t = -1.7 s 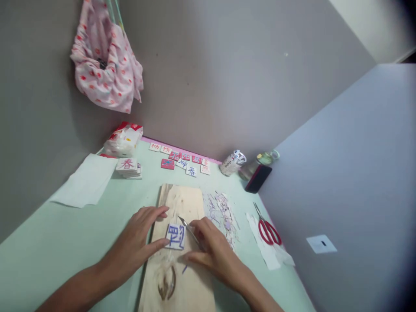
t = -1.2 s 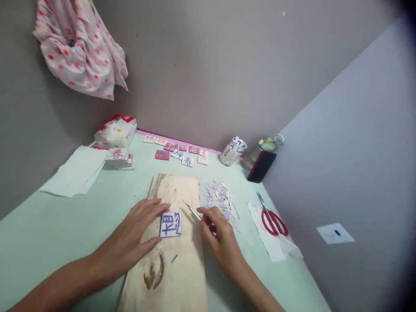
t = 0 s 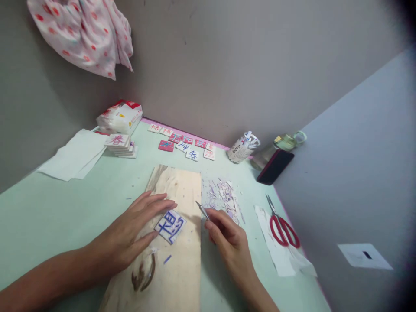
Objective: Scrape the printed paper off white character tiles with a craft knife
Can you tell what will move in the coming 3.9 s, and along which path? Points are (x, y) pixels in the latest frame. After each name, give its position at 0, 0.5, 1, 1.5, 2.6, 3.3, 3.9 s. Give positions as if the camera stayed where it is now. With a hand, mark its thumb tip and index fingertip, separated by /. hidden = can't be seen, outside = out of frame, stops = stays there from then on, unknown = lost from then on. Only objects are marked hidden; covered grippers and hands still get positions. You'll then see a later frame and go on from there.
silver craft knife: (210, 220) (204, 227) (199, 234) (198, 232) (193, 230) stops
white tile with blue 想 character: (170, 226) (167, 218) stops
left hand: (156, 229)/(172, 205) (159, 228)/(176, 201) (167, 227)/(171, 208) stops
right hand: (208, 222)/(202, 213) (203, 229)/(194, 220) (199, 234)/(189, 226) (200, 234)/(190, 222) (199, 235)/(190, 222) (199, 237)/(190, 224) (201, 234)/(191, 222)

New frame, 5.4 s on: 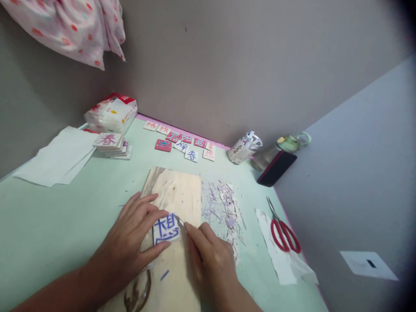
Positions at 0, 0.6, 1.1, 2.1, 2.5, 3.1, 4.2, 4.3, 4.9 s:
silver craft knife: (189, 231) (189, 230) (197, 228) (196, 247) (193, 244) (194, 242) stops
right hand: (194, 237)/(185, 224) (196, 239)/(186, 227) (202, 233)/(192, 221) (198, 250)/(188, 242) (199, 250)/(188, 241) (203, 250)/(192, 241) (200, 247)/(190, 240) (198, 247)/(189, 240) (198, 244)/(189, 238)

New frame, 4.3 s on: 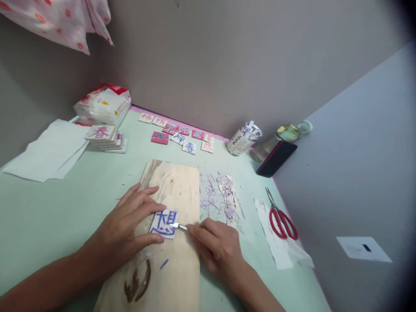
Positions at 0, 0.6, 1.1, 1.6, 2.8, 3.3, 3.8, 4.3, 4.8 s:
right hand: (197, 237)/(188, 231) (197, 234)/(188, 229) (199, 234)/(190, 229) (199, 232)/(191, 228) (198, 227)/(190, 222) (200, 228)/(192, 223) (197, 233)/(189, 227) stops

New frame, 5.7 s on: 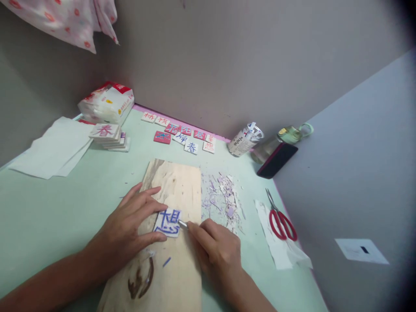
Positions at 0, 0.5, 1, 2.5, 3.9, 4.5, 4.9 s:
silver craft knife: (190, 227) (191, 226) (190, 226) (192, 246) stops
left hand: (165, 231)/(166, 210) (165, 231)/(166, 210) (165, 231)/(166, 210) (163, 241)/(170, 207) (158, 235)/(163, 210) (161, 236)/(164, 211) (162, 235)/(165, 212)
right hand: (197, 232)/(189, 226) (198, 230)/(190, 225) (197, 229)/(190, 224) (198, 252)/(186, 241) stops

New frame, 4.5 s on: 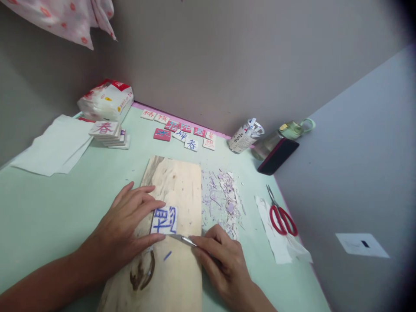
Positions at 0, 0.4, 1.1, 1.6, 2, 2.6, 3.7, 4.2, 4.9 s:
silver craft knife: (194, 244) (193, 241) (194, 241) (193, 240) (191, 238) (192, 233) (194, 240) (193, 236) (190, 231)
right hand: (200, 250)/(187, 238) (200, 247)/(187, 237) (198, 245)/(187, 236) (199, 245)/(188, 236) (197, 243)/(185, 235) (198, 238)/(187, 230) (199, 244)/(187, 235) (197, 237)/(187, 230) (197, 234)/(187, 228)

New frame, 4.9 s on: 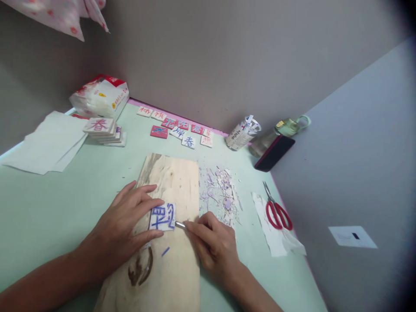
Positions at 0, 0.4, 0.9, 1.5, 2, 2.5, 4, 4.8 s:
silver craft knife: (188, 228) (189, 226) (190, 227) (188, 224) (191, 222) (190, 220) (187, 215) (189, 214)
right hand: (195, 230)/(185, 225) (196, 231)/(185, 224) (196, 230)/(187, 223) (195, 227)/(186, 222) (197, 224)/(187, 219) (197, 222)/(187, 217) (195, 218)/(185, 215) (193, 216)/(185, 211)

